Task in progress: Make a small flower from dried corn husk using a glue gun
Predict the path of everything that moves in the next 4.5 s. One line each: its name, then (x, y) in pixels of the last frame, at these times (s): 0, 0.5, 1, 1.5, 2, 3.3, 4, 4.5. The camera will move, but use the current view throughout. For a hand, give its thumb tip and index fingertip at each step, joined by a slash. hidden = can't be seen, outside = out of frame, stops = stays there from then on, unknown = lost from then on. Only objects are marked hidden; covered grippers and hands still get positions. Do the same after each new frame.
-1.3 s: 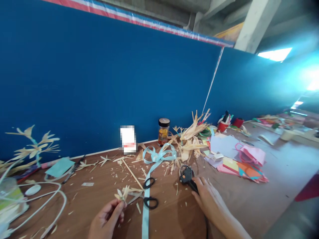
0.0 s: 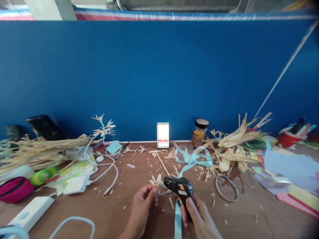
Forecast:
black hot glue gun: (182, 190) (178, 194) (177, 194) (178, 194) (177, 194) (180, 195) (225, 194) (226, 196)
left hand: (157, 188)/(158, 193) (157, 188)/(159, 193) (157, 188)/(159, 194) (157, 188)/(158, 194) (157, 188)/(158, 195) (157, 188)/(158, 194) (158, 189)/(159, 194) (162, 193)/(164, 196)
right hand: (187, 198)/(182, 207) (184, 201)/(177, 209) (183, 201)/(176, 209) (183, 200)/(178, 211) (182, 203)/(182, 221) (184, 204)/(182, 218) (222, 207)/(222, 191) (163, 196)/(161, 191)

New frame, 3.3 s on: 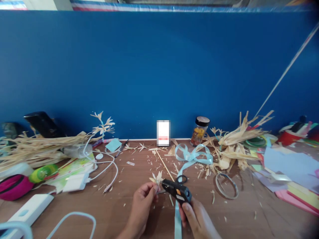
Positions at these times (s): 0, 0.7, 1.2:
black hot glue gun: (180, 193) (225, 192) (226, 194)
left hand: (157, 185)/(158, 191) (158, 186)/(159, 192) (162, 191)/(164, 194)
right hand: (185, 201)/(182, 215) (222, 205)/(222, 189) (164, 194)/(161, 189)

